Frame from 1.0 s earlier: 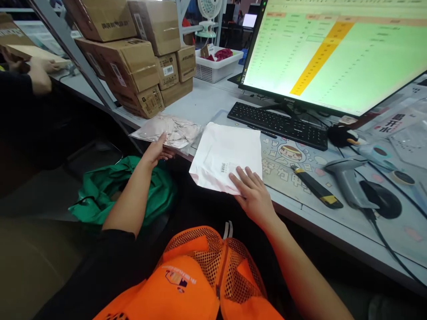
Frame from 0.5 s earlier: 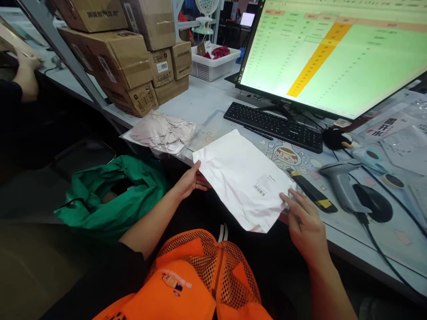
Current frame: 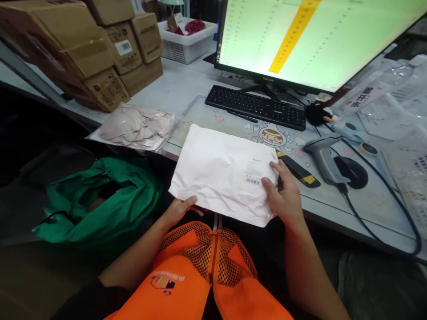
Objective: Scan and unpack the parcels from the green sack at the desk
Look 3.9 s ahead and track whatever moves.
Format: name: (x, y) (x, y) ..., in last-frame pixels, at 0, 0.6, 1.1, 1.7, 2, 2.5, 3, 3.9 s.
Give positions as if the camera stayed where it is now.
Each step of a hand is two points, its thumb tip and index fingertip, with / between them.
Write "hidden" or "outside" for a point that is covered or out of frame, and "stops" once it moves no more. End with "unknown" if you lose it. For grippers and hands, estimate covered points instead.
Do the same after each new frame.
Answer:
white paper envelope with barcode: (225, 173) (232, 170) (234, 169) (231, 162) (230, 162) (228, 164) (233, 153) (226, 169)
grey handheld barcode scanner: (325, 157) (325, 157) (325, 157) (325, 153) (322, 150) (324, 150) (323, 149) (310, 159)
left hand: (198, 196)/(202, 196) (191, 184)/(190, 175) (193, 184)/(187, 173) (199, 177)/(192, 169) (199, 177)/(194, 170) (199, 177)/(191, 167) (186, 171)/(181, 165) (193, 168)/(188, 160)
right hand: (265, 179)/(271, 165) (262, 181)/(267, 166) (263, 181)/(269, 166) (314, 162)/(329, 162) (308, 155)/(320, 156) (311, 157)/(332, 156) (313, 154)/(331, 155) (342, 169)/(351, 175)

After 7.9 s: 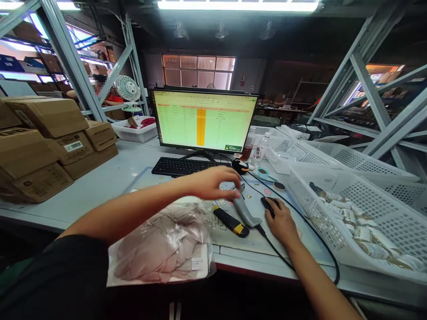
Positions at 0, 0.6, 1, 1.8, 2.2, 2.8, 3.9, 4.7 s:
white paper envelope with barcode: (119, 274) (119, 274) (119, 274) (159, 203) (159, 232) (184, 270) outside hidden
beige garment in clear plastic bag: (167, 244) (167, 244) (167, 244) (176, 253) (177, 297) outside hidden hidden

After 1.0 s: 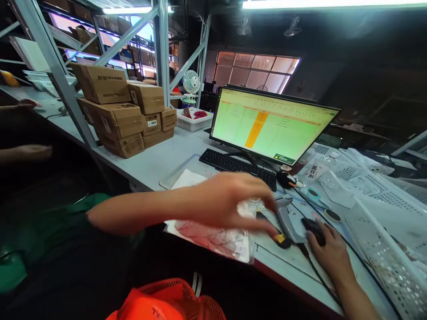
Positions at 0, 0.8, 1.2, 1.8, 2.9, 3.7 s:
white paper envelope with barcode: (188, 180) (194, 189) (179, 205) (170, 234) (129, 281) hidden
beige garment in clear plastic bag: (212, 236) (202, 234) (193, 262) (199, 305) hidden hidden
left hand: (263, 234)/(264, 212) (177, 214)/(163, 188) (156, 234)/(159, 224) (158, 298)/(166, 259) (142, 224)/(150, 228) (160, 219)/(163, 232)

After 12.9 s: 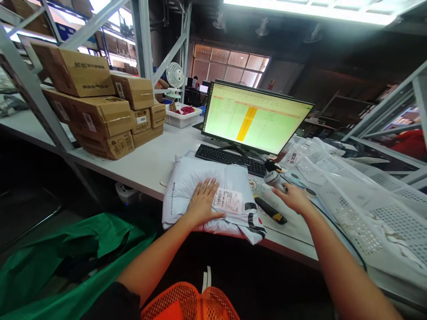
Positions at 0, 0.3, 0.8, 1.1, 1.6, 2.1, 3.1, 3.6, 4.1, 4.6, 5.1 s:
grey handheld barcode scanner: (275, 181) (279, 193) (283, 196) stops
black and yellow utility knife: (270, 211) (270, 211) (270, 211) (270, 211) (265, 206) (288, 200) (269, 202) (263, 208) stops
grey plastic mailer parcel: (212, 196) (211, 198) (211, 200) (211, 199) (206, 201) (207, 169) (203, 181) (196, 182) (200, 180) (202, 182) (204, 178)
left hand: (224, 215)/(218, 184) (223, 216)/(218, 185) (222, 215)/(218, 185) (222, 216)/(218, 185) (206, 227)/(220, 206) (179, 157)/(180, 153) (191, 153)/(190, 151) (200, 171)/(198, 173) (195, 156)/(196, 165) (196, 139)/(193, 147) (179, 134)/(176, 140)
right hand: (272, 190)/(278, 191) (278, 190)/(284, 193) (248, 170)/(248, 171) (243, 169)/(245, 169) (263, 210)/(258, 201) (284, 202)/(278, 192) (266, 203)/(263, 196) (212, 181)/(210, 176) (199, 175)/(198, 178) (198, 182)/(201, 186) (212, 211)/(217, 221)

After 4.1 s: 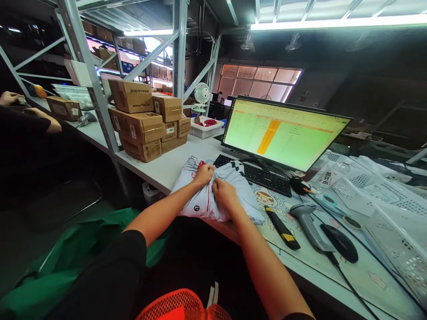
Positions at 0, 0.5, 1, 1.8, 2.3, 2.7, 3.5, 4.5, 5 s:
black and yellow utility knife: (282, 228) (282, 228) (282, 228) (282, 228) (274, 220) (236, 193) (288, 213) (280, 221) (287, 230)
grey plastic mailer parcel: (215, 189) (217, 191) (219, 187) (219, 191) (220, 195) (216, 193) (223, 195) (220, 193) (216, 191)
pale yellow inner package: hidden hidden (214, 189) (214, 189) (225, 188) (222, 186) (226, 189) (227, 190) (222, 191)
left hand: (213, 166)/(213, 174) (215, 149)/(211, 157) (200, 145)/(196, 150) (212, 181)/(203, 178) (213, 186)/(215, 185) (214, 175)/(215, 175) (225, 180)/(225, 181) (233, 183)/(230, 181) (230, 180)/(231, 182)
right hand: (214, 184)/(214, 186) (212, 190)/(215, 194) (223, 220)/(228, 232) (248, 217)/(248, 205) (277, 224)/(283, 219) (239, 196)/(242, 195) (286, 216)/(289, 210) (282, 224)/(286, 218) (226, 197)/(226, 185)

